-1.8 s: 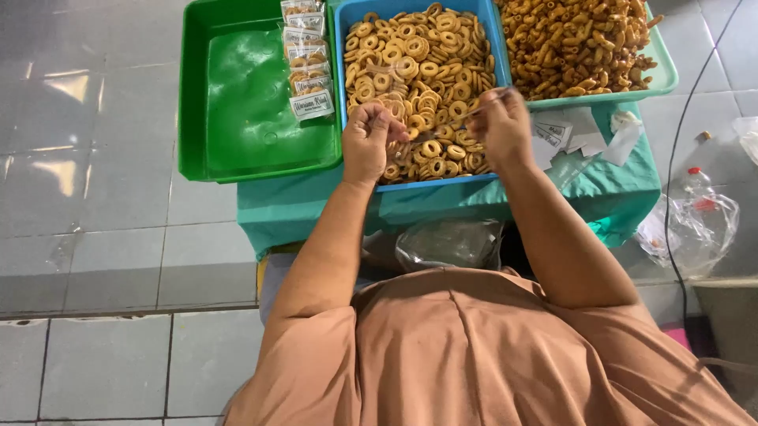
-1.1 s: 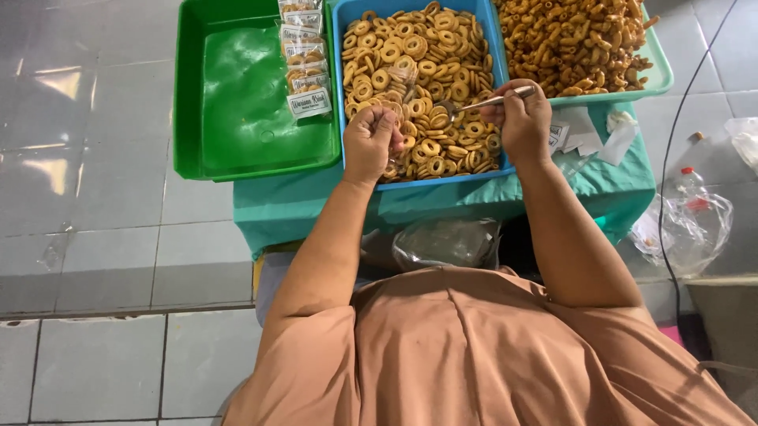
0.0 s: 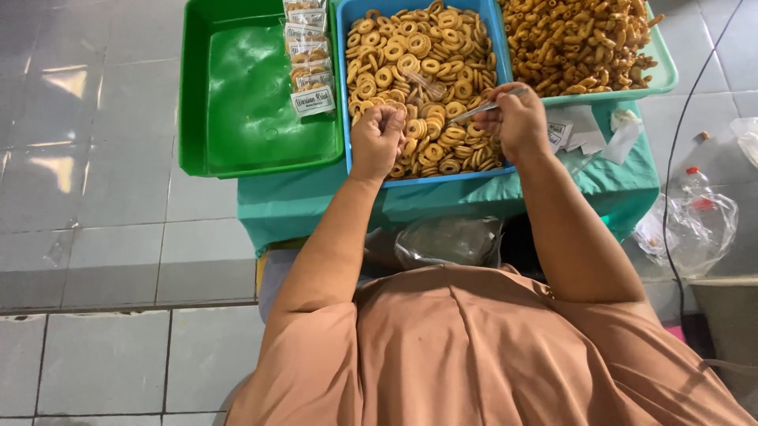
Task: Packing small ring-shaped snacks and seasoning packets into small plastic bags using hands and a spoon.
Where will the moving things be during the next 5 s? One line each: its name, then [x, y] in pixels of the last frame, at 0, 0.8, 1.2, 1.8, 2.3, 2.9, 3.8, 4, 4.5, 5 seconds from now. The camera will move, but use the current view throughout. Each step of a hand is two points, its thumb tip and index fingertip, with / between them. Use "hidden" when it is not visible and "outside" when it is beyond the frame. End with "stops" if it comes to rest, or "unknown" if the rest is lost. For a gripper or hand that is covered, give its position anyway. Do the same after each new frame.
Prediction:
metal spoon: [480, 109] [496, 76] [493, 62] [534, 45] [490, 101] [528, 72] [462, 87] [462, 83] [509, 78] [479, 93]
small clear plastic bag: [412, 103] [416, 118] [423, 115] [406, 110] [413, 112] [420, 113] [418, 114] [417, 113] [409, 109] [397, 107]
left hand: [399, 111]/[400, 122] [410, 118]/[408, 124] [419, 116]/[425, 119] [386, 101]/[406, 88] [409, 125]/[408, 106] [416, 133]/[413, 113] [410, 126]/[410, 102] [411, 128]/[409, 101] [394, 116]/[405, 108] [403, 125]/[402, 105]
right hand: [507, 94]/[497, 93] [538, 60]/[532, 52] [521, 41]/[511, 40] [579, 25]/[571, 26] [514, 91]/[508, 86] [567, 64]/[562, 52] [482, 84]/[475, 85] [495, 75]/[484, 75] [539, 55]/[529, 59] [506, 81]/[497, 79]

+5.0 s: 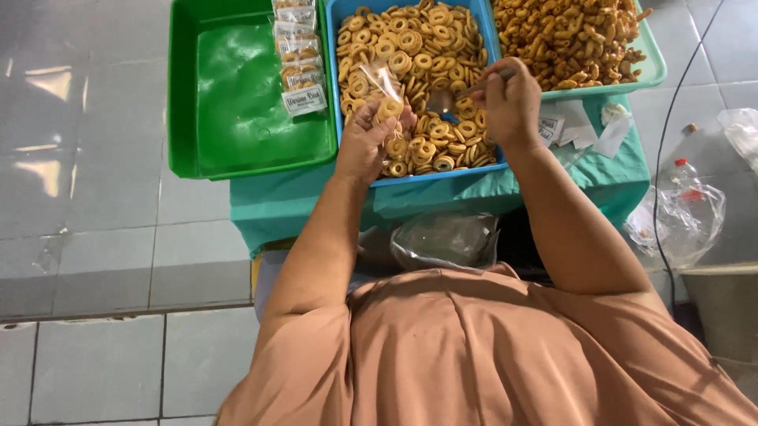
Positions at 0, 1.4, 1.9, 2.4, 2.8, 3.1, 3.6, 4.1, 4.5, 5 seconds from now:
metal spoon: [469, 90] [490, 58] [455, 86] [439, 98] [470, 78] [463, 79] [455, 88] [471, 85] [540, 41] [503, 100]
small clear plastic bag: [387, 104] [421, 116] [418, 119] [413, 120] [421, 116] [421, 120] [421, 115] [421, 111] [419, 107] [409, 108]
left hand: [394, 122]/[392, 103] [413, 130]/[421, 121] [399, 120]/[416, 115] [393, 118]/[404, 114] [417, 149]/[421, 117] [411, 130]/[418, 105] [417, 140]/[416, 111] [415, 137]/[414, 117] [411, 132]/[411, 115] [412, 128]/[404, 133]
right hand: [495, 78]/[486, 76] [534, 35]/[524, 30] [491, 63]/[478, 62] [464, 74]/[454, 73] [498, 60]/[486, 62] [504, 53]/[490, 52] [485, 71]/[474, 71] [507, 70]/[493, 69] [591, 33]/[588, 28] [528, 86]/[517, 90]

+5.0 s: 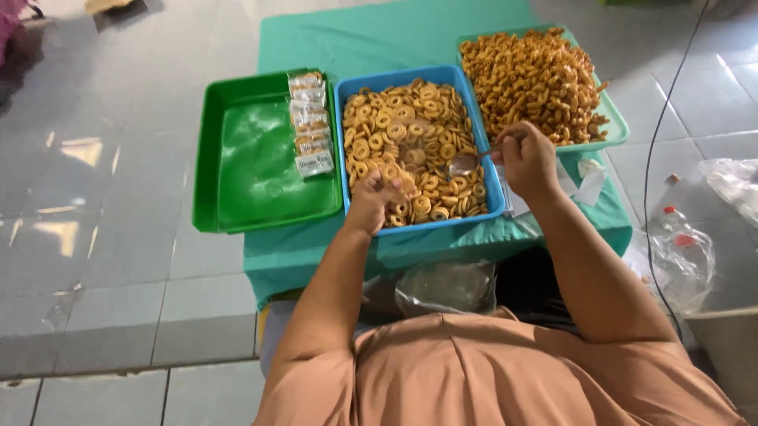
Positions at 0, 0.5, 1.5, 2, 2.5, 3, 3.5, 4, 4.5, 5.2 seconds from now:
metal spoon: [484, 154] [474, 148] [486, 148] [471, 151] [470, 144] [485, 142] [475, 141] [490, 140] [499, 110] [478, 151]
small clear plastic bag: [400, 162] [403, 155] [406, 156] [406, 156] [409, 159] [415, 159] [388, 150] [409, 153] [424, 162] [391, 146]
left hand: [404, 179]/[397, 183] [386, 170]/[392, 168] [395, 172]/[395, 172] [395, 172]/[396, 174] [389, 170]/[396, 176] [405, 182]/[408, 175] [384, 173]/[386, 153] [403, 182]/[403, 161] [401, 177]/[412, 171] [392, 173]/[391, 160]
right hand: [505, 141]/[496, 145] [500, 138]/[491, 138] [515, 133]/[503, 137] [490, 144]/[480, 147] [499, 133]/[491, 134] [521, 131]/[516, 123] [505, 131]/[499, 130] [525, 131]/[521, 122] [536, 84]/[530, 77] [506, 136]/[512, 121]

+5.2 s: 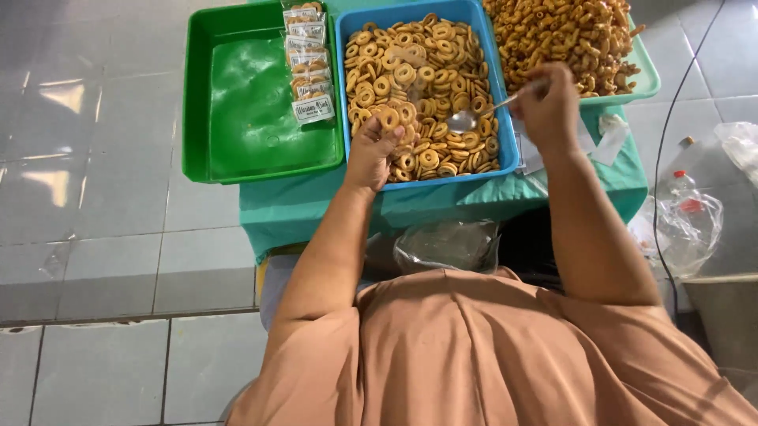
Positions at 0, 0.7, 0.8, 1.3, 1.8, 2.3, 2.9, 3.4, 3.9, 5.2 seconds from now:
metal spoon: [495, 106] hidden hidden hidden [463, 119] stops
small clear plastic bag: [398, 101] [452, 104] [454, 105] [456, 118] [455, 124] [454, 132] [458, 137] [458, 139] [461, 134] [465, 138]
left hand: [399, 132]/[398, 117] [450, 155]/[446, 137] [448, 153]/[443, 136] [442, 139]/[445, 130] [445, 143]/[445, 143] [455, 158]/[454, 142] [455, 163]/[457, 155] [451, 169]/[457, 145] [448, 163]/[451, 138] [457, 169]/[458, 141]
right hand: [524, 91]/[533, 74] [459, 119]/[461, 122] [446, 137]/[456, 122] [458, 142]/[460, 122] [468, 124]/[461, 118] [454, 133]/[455, 114] [463, 131]/[468, 125] [464, 136]/[467, 103] [470, 138]/[479, 101] [467, 145]/[464, 116]

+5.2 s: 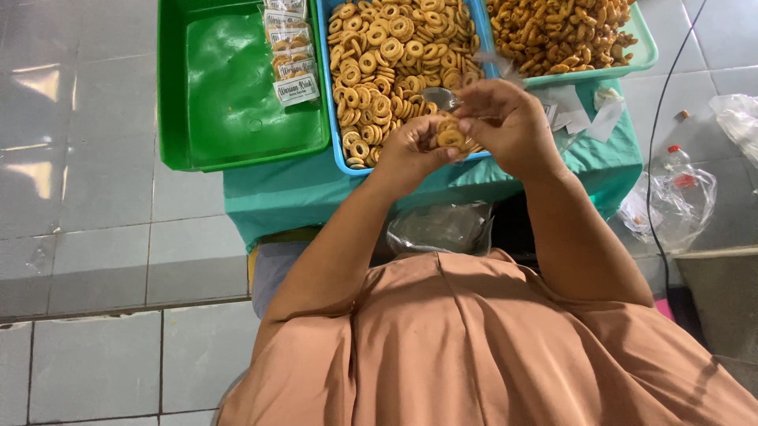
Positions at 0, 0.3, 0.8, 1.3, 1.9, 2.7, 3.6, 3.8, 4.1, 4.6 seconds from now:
small clear plastic bag: [462, 122] [471, 118] [469, 118] [418, 80] [419, 86] [404, 81] [417, 87] [418, 89] [421, 93] [427, 98]
left hand: [453, 155]/[455, 125] [449, 151]/[447, 122] [450, 151]/[454, 117] [407, 118]/[408, 93] [409, 119]/[407, 99] [398, 113]/[396, 95] [405, 116]/[405, 94] [406, 116]/[406, 97] [406, 119]/[408, 99] [412, 133]/[412, 104]
right hand: [464, 129]/[461, 99] [473, 120]/[475, 109] [503, 88]/[494, 89] [573, 83]/[567, 75] [522, 132]/[526, 124] [513, 137]/[522, 129] [512, 135]/[521, 128] [513, 132]/[521, 126] [510, 133]/[521, 127] [588, 78]/[581, 64]

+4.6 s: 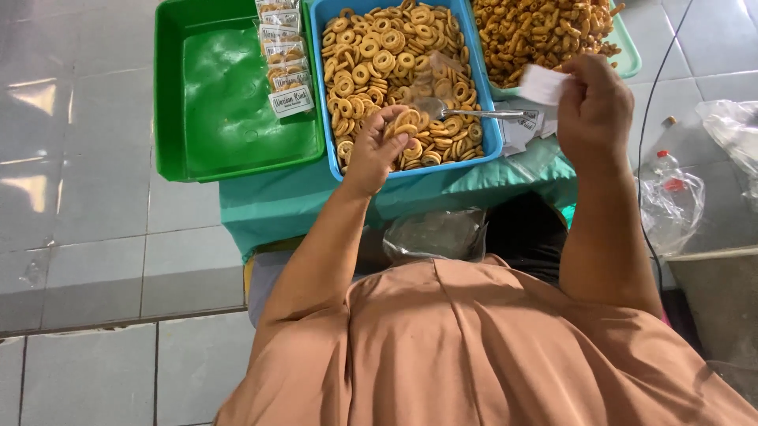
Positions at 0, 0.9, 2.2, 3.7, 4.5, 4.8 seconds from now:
small clear plastic bag: [419, 104] [427, 120] [435, 126] stops
white printed paper label: [544, 85] [493, 93] [479, 105] [463, 123] [465, 120] [474, 127]
left hand: [405, 138]/[405, 110] [411, 150]/[413, 119] [411, 153]/[416, 123] [405, 132]/[414, 107] [416, 143]/[410, 109] [418, 143]/[410, 111]
right hand: [576, 83]/[568, 70] [528, 101]/[518, 94] [515, 111]/[500, 99] [491, 112]/[492, 87] [497, 120]/[498, 113] [508, 115]/[497, 105]

